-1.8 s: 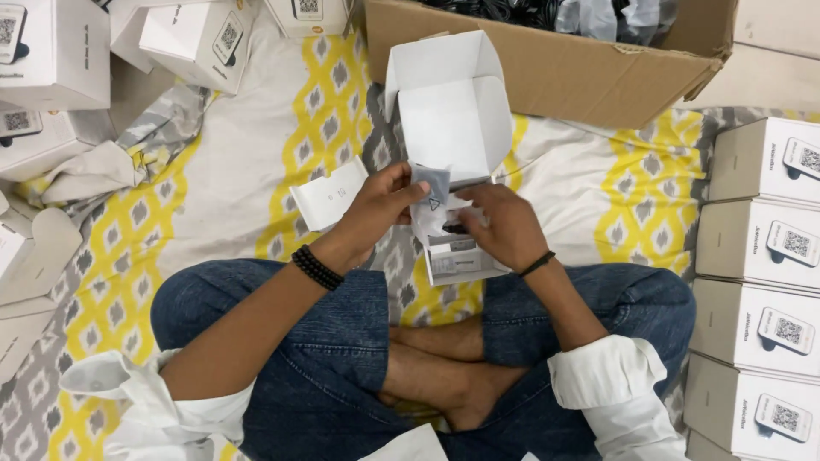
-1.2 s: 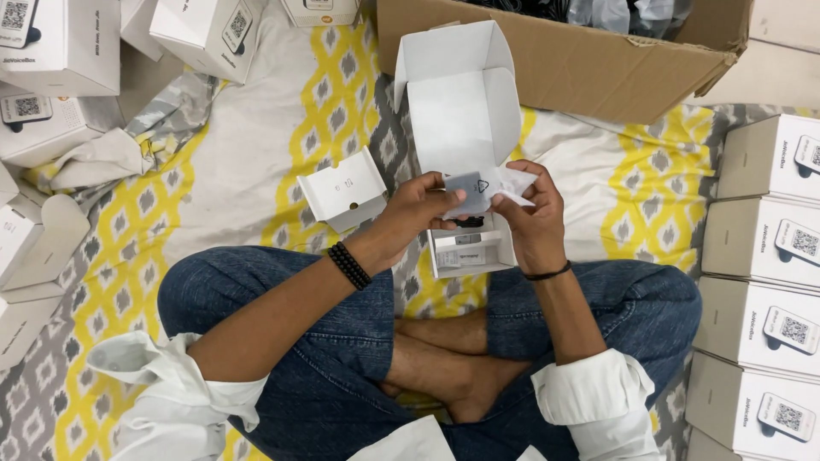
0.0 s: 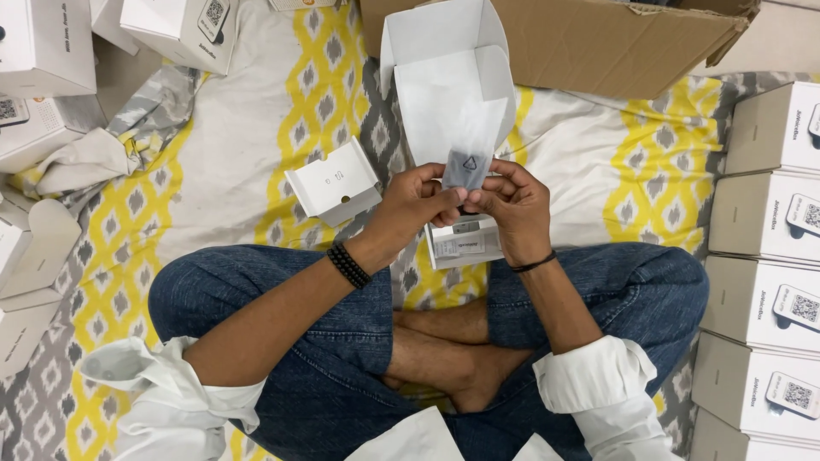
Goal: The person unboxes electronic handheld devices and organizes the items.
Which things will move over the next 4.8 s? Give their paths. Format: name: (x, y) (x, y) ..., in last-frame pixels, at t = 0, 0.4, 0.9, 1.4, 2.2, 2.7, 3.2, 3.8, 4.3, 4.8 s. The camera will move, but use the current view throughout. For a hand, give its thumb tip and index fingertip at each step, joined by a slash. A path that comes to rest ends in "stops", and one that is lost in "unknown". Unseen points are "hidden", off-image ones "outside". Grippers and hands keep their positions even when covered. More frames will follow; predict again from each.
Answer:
dark adapter in translucent bag: (468, 164) (462, 174) (481, 171) (458, 186) (466, 179) (482, 232) (467, 212) (468, 201) (474, 193) (466, 191)
left hand: (463, 194)/(463, 178) (461, 191)/(455, 201) (456, 197)/(453, 167) (447, 163)/(447, 167) (467, 188)/(471, 160) (462, 228)/(454, 233) (432, 196)/(432, 197) (434, 193)/(438, 190) (435, 192)/(439, 188) (441, 216)/(440, 218)
right hand: (475, 191)/(481, 165) (483, 190)/(479, 180) (484, 186)/(502, 174) (455, 214)/(472, 168) (461, 199)/(492, 163) (471, 239)/(493, 212) (462, 227)/(485, 208) (455, 205)/(483, 194) (482, 208)/(478, 189) (474, 208)/(472, 195)

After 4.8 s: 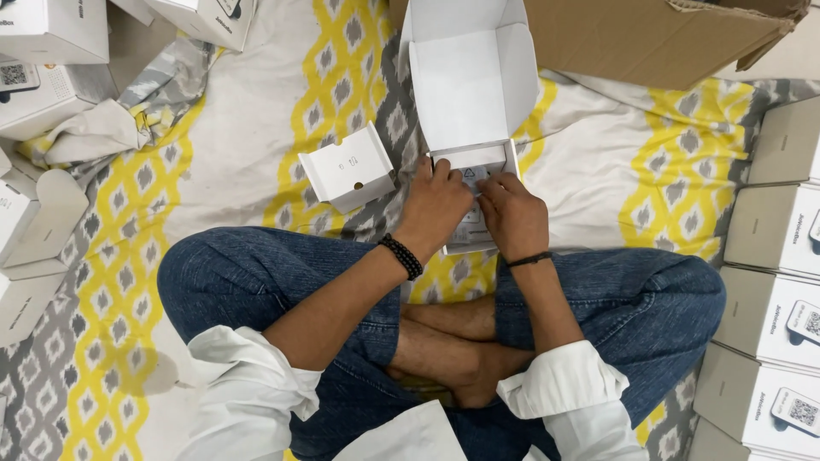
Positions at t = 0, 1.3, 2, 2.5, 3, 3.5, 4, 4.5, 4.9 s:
dark adapter in translucent bag: (475, 178) (459, 197) hidden hidden hidden hidden hidden hidden hidden
white cardboard insert: (347, 166) (370, 199) (475, 203) (473, 209) (480, 203) (467, 198) (461, 182) (461, 182) hidden
left hand: (448, 203)/(447, 206) (378, 266)/(340, 222) (458, 265)/(431, 215) (454, 247)/(438, 214) (495, 225)/(490, 164) (476, 210)/(475, 176) (432, 127)/(385, 85) (361, 150)/(398, 120) (394, 168)/(420, 146)
right hand: (482, 196)/(481, 183) (422, 222)/(418, 184) (516, 224)/(519, 193) (518, 226)/(513, 198) (513, 230)/(522, 190) (511, 237)/(516, 193) (536, 108)/(523, 94) (608, 124)/(532, 107) (594, 146)/(527, 134)

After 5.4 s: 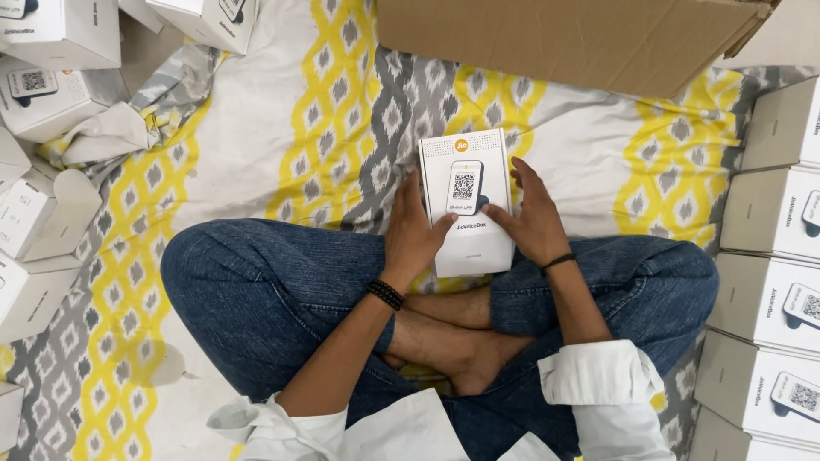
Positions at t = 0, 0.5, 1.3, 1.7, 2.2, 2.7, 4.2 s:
white product box with QR code picture: (468, 202) (477, 192) (476, 184) (478, 171) outside outside hidden
left hand: (455, 217)/(420, 170) (416, 196)/(417, 166) (434, 192)/(425, 163) (445, 194)/(430, 152) (738, 183)/(782, 116) outside (191, 3)/outside
right hand: (485, 210)/(515, 159) (557, 196)/(528, 170) (540, 183)/(527, 168) (510, 192)/(529, 146) (742, 240)/outside (789, 172)/outside (255, 23)/outside

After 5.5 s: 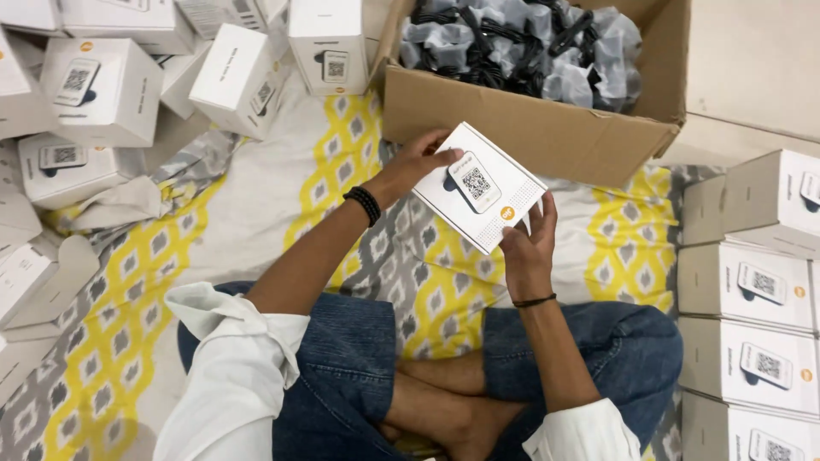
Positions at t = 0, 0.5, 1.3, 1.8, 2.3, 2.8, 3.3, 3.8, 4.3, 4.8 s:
white product box with QR code picture: (479, 186) (488, 212) (477, 238) (479, 235) (505, 208) (457, 224) (464, 225) stops
white cardboard insert: hidden hidden hidden hidden (485, 230) (485, 230) (445, 254) (446, 253) (519, 227) (563, 213)
left hand: (454, 145)/(453, 141) (472, 189)/(462, 177) (434, 264)/(431, 256) (453, 250)/(474, 240) (514, 152)/(525, 135) (469, 202)/(475, 180) (439, 191)/(446, 189) (439, 193)/(446, 190) (447, 214)/(448, 212) (489, 243)/(485, 238)
right hand: (500, 233)/(546, 188) (518, 250)/(557, 201) (528, 201)/(509, 176) (537, 192)/(533, 174) (486, 280)/(489, 265) (479, 312)/(476, 301) (459, 275)/(451, 225) (462, 277)/(445, 227) (523, 263)/(534, 210) (565, 212)/(593, 175)

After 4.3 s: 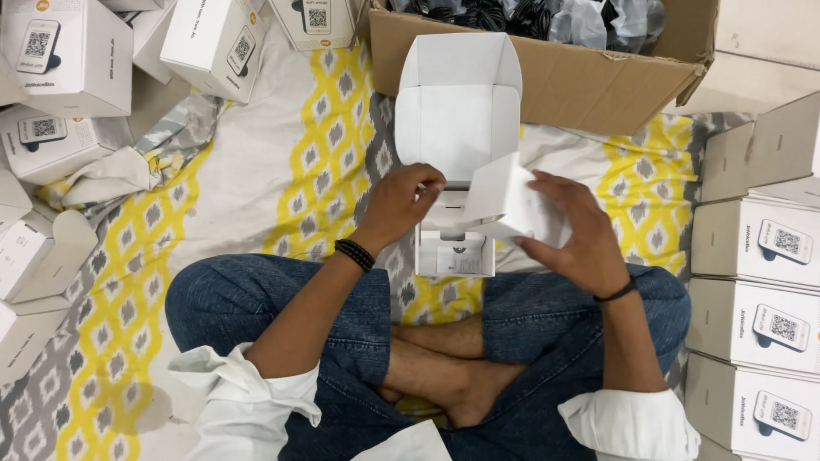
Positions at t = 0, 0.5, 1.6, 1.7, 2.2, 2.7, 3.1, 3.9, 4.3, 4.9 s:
white cardboard insert: (516, 202) (567, 185) (577, 178) stops
coiled black cable: hidden hidden outside (622, 0) (713, 30) (697, 57) (491, 206) (456, 217) stops
dark adapter in translucent bag: hidden hidden hidden hidden hidden outside (436, 91) (458, 181) (450, 184) (457, 194)
left hand: (441, 189)/(443, 187) (486, 219)/(482, 214) (554, 15)/(550, 4) (589, 3)/outside (579, 17)/(581, 8) outside (431, 77)/(438, 72) (431, 157)/(439, 163) (451, 186)/(442, 166) (452, 182)/(450, 170)
right hand: (520, 242)/(533, 185) (569, 184)/(601, 144) (630, 87)/(640, 73) (639, 78)/(658, 57) (671, 69)/(666, 63) (649, 91)/(658, 82) (493, 220)/(490, 205) (465, 213)/(471, 196) (473, 208)/(477, 199) (470, 213)/(465, 193)

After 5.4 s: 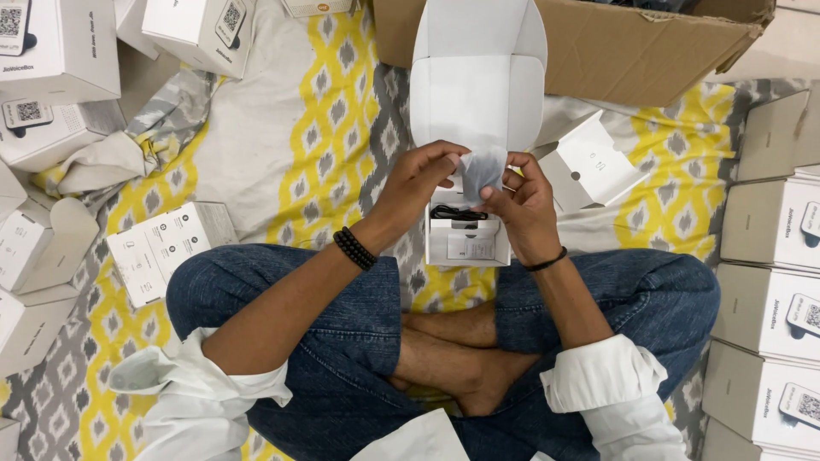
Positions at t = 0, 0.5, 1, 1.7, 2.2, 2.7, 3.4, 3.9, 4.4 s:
white product box with QR code picture: (470, 186) (470, 186) (481, 179) (484, 173) (485, 167) (486, 163) stops
white cardboard insert: (589, 163) (589, 163) (589, 163) (589, 163) (589, 163) (589, 163) (614, 149) (619, 150) (482, 181)
dark adapter in translucent bag: (480, 173) (485, 191) (498, 216) (483, 187) (483, 182) (488, 172) (484, 182) (484, 182) hidden
left hand: (456, 165)/(469, 158) (482, 198)/(476, 178) (455, 178)/(450, 179) (455, 170)/(454, 165) (458, 170)/(452, 173) (459, 171)/(451, 178) (571, 164)/(587, 128) (558, 178)/(571, 131) (426, 199)/(434, 170)
right hand: (483, 189)/(494, 163) (474, 216)/(501, 174) (489, 235)/(511, 209) (469, 197)/(496, 193) (478, 204)/(489, 189) (485, 192)/(484, 188) (608, 189)/(639, 168) (627, 197)/(658, 171) (520, 198)/(531, 169)

